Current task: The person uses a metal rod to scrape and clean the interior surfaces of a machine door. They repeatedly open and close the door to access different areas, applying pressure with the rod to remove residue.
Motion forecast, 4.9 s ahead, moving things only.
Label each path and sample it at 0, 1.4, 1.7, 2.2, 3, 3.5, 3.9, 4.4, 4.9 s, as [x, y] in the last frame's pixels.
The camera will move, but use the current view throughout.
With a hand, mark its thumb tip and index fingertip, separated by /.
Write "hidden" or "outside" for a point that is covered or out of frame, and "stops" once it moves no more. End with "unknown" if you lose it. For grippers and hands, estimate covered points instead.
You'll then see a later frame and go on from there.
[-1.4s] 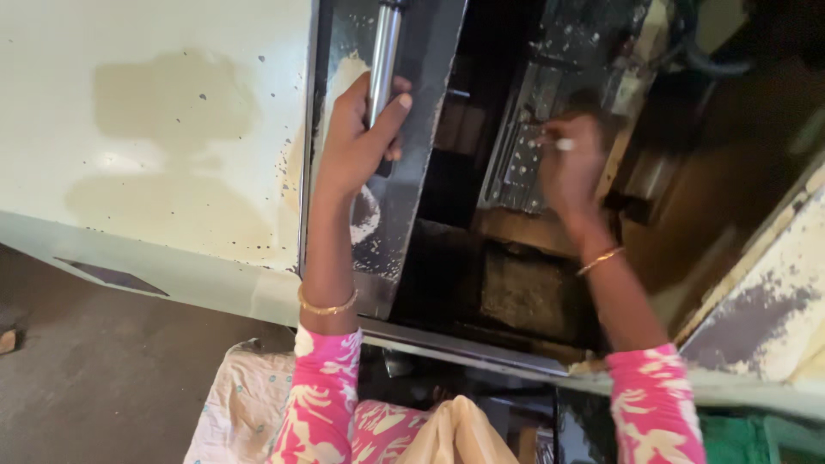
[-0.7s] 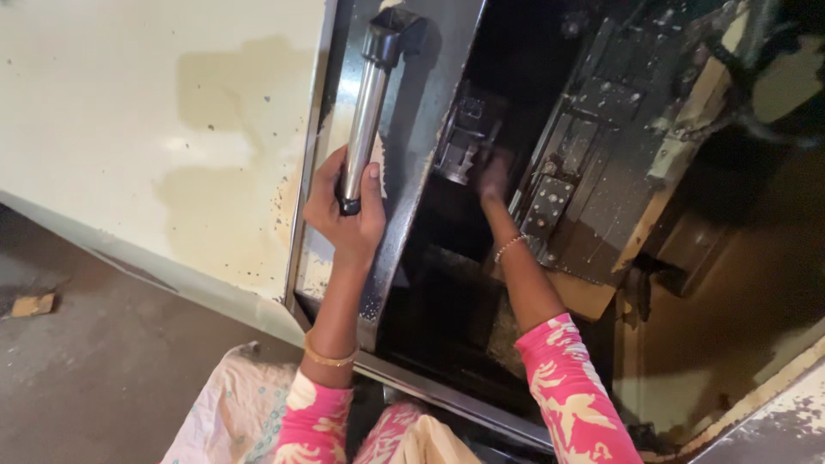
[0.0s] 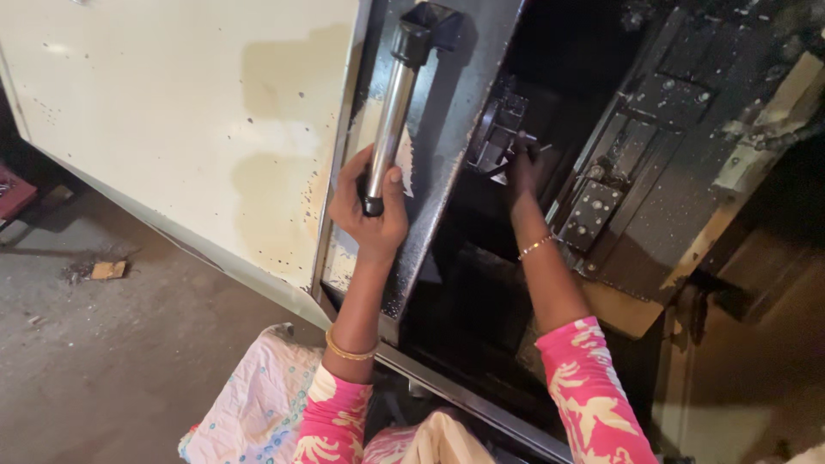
dark sliding machine door with steel handle: [410, 148] [423, 148] [421, 157] [422, 150] [426, 148] [436, 157] [432, 165] [383, 189] [438, 260]
dark plain metal rod: [500, 168] [542, 141] [544, 140] hidden hidden hidden hidden hidden hidden
shiny machined metal rod: [526, 138] [572, 140] [565, 135] [538, 146] [555, 145] [514, 275] [475, 396] outside outside
left hand: [394, 166]/[371, 147] [408, 171]/[383, 145] [417, 171]/[389, 144] [417, 170]/[389, 143] [420, 169]/[396, 140] [434, 176]/[415, 147] [432, 182]/[425, 166] [439, 157]/[433, 150] [660, 278]/[651, 235]
right hand: [519, 133]/[517, 137] [573, 132]/[569, 127] [566, 139]/[566, 128] [530, 145]/[550, 135] [544, 134]/[551, 134] [479, 215]/[484, 202] [500, 415]/[475, 388] outside outside

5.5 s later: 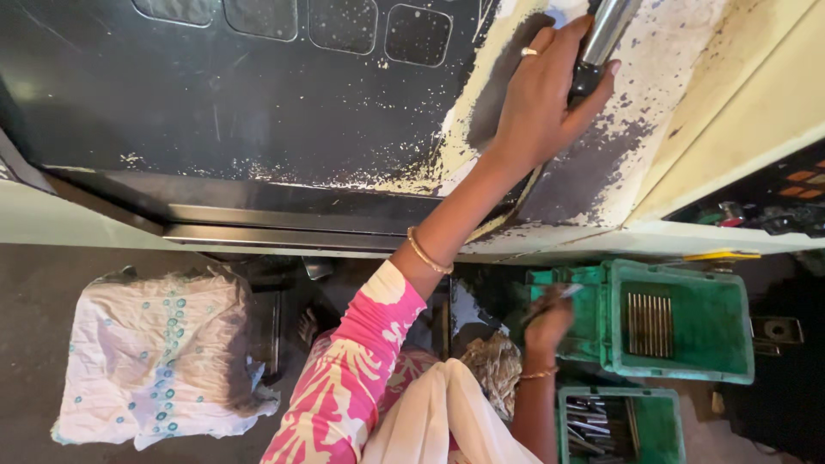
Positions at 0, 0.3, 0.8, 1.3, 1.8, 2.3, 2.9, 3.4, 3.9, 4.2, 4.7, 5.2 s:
dark sliding machine door with steel handle: [297, 97] [284, 85] [286, 79] [272, 75] stops
shiny machined metal rod: [554, 299] [497, 312] [493, 313] [483, 241] [463, 249] [490, 246] [464, 269] [453, 274] [458, 272] [462, 269] [455, 271] [450, 271]
small dark notched metal gauge: hidden hidden hidden [458, 239] [420, 234] [448, 238] [440, 253] [441, 268] [450, 261] [454, 261] [444, 262] [447, 264]
left hand: [615, 70]/[591, 20] [607, 75]/[584, 22] [602, 87]/[592, 28] [477, 177]/[483, 150] [404, 213]/[408, 230] [432, 245]/[434, 229] [428, 239]/[431, 245] [435, 239]/[445, 253] [449, 237]/[454, 251] [454, 240]/[456, 242] [439, 229]/[443, 255] [449, 232]/[450, 254]
right hand: [557, 287]/[555, 289] [483, 318]/[495, 308] [479, 323]/[493, 301] [462, 249]/[468, 236] [453, 250]/[451, 224] [464, 250]/[468, 243] [461, 272]/[458, 255] [459, 276]/[457, 266] [463, 270]/[462, 265] [468, 265]/[468, 267] [460, 271]/[460, 269] [460, 268]/[452, 265]

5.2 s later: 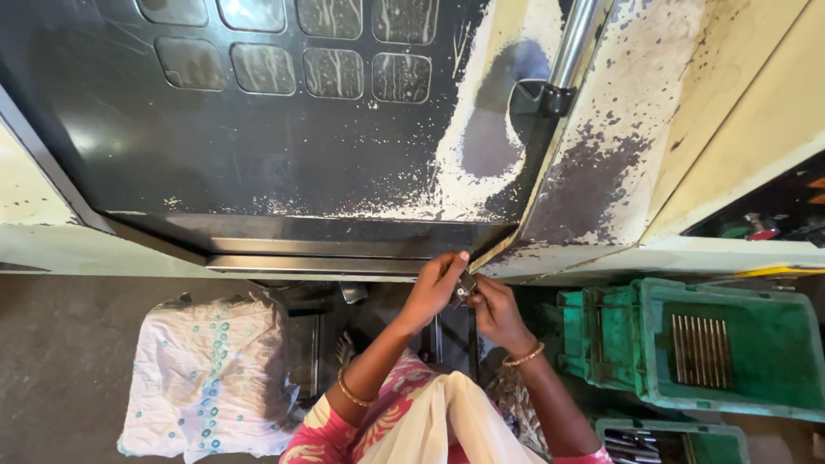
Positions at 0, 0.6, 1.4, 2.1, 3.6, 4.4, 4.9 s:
shiny machined metal rod: [465, 294] [468, 291] [634, 279] [674, 331] hidden hidden hidden
small dark notched metal gauge: [463, 287] [458, 280] [394, 280] [472, 325] hidden hidden hidden
dark plain metal rod: hidden hidden hidden hidden hidden [695, 250] [719, 120]
left hand: [463, 256]/[465, 277] [454, 245]/[460, 268] [391, 255]/[400, 268] [478, 312]/[472, 313] [573, 103]/[555, 50] [571, 104]/[548, 53] [574, 112]/[552, 61]
right hand: [475, 291]/[467, 288] [477, 287]/[467, 293] [633, 289]/[623, 286] [661, 315]/[672, 308] unknown

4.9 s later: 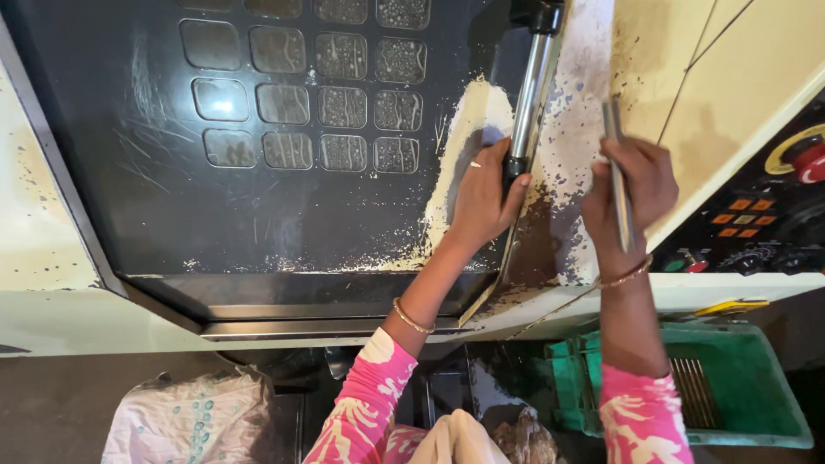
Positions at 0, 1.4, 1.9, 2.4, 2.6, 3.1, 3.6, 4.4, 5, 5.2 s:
dark plain metal rod: [619, 177] [610, 36] [606, 46] [621, 56] [621, 55] [610, 53] [609, 52] [618, 51] stops
right hand: [596, 155]/[612, 143] [605, 41]/[625, 39] [589, 44]/[608, 43] [584, 38]/[603, 48] [582, 37]/[601, 46] [577, 37]/[597, 40] [573, 32]/[592, 42] [577, 31]/[596, 41] stops

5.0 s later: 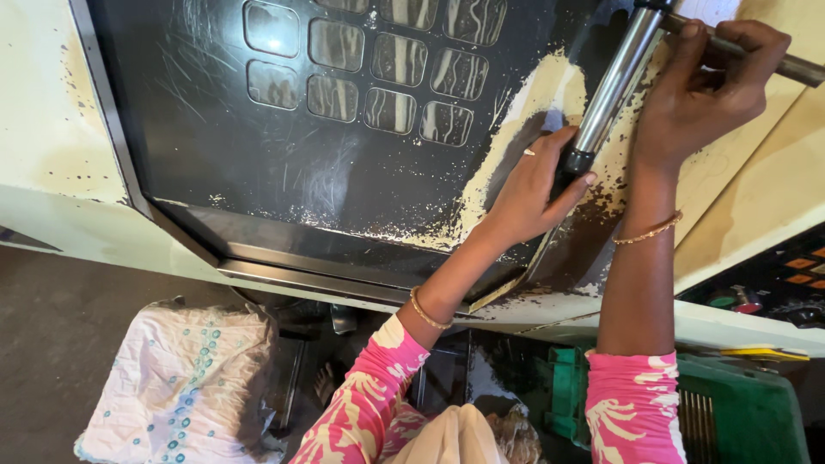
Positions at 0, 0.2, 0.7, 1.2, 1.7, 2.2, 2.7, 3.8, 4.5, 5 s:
right hand: [699, 22]/[720, 33] [698, 19]/[720, 31] [697, 19]/[718, 31] [696, 19]/[716, 32] [698, 19]/[718, 32] [700, 21]/[720, 35] [700, 19]/[719, 35] [703, 20]/[722, 36] [714, 23]/[731, 37] [728, 26]/[742, 33]

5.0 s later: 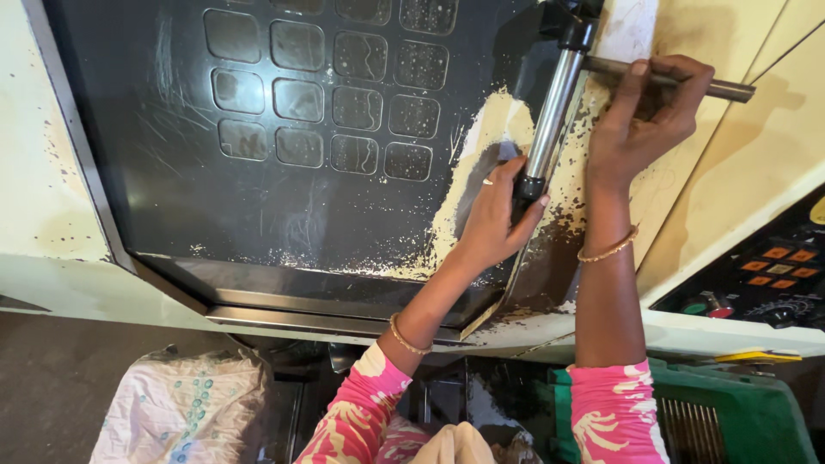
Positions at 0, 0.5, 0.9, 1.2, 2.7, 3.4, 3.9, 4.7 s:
dark plain metal rod: [669, 77] [677, 83] [685, 85] stops
right hand: [641, 61]/[655, 66] [662, 66]/[669, 72] [678, 66]/[687, 74] [682, 67]/[687, 76] [685, 72]/[688, 83] stops

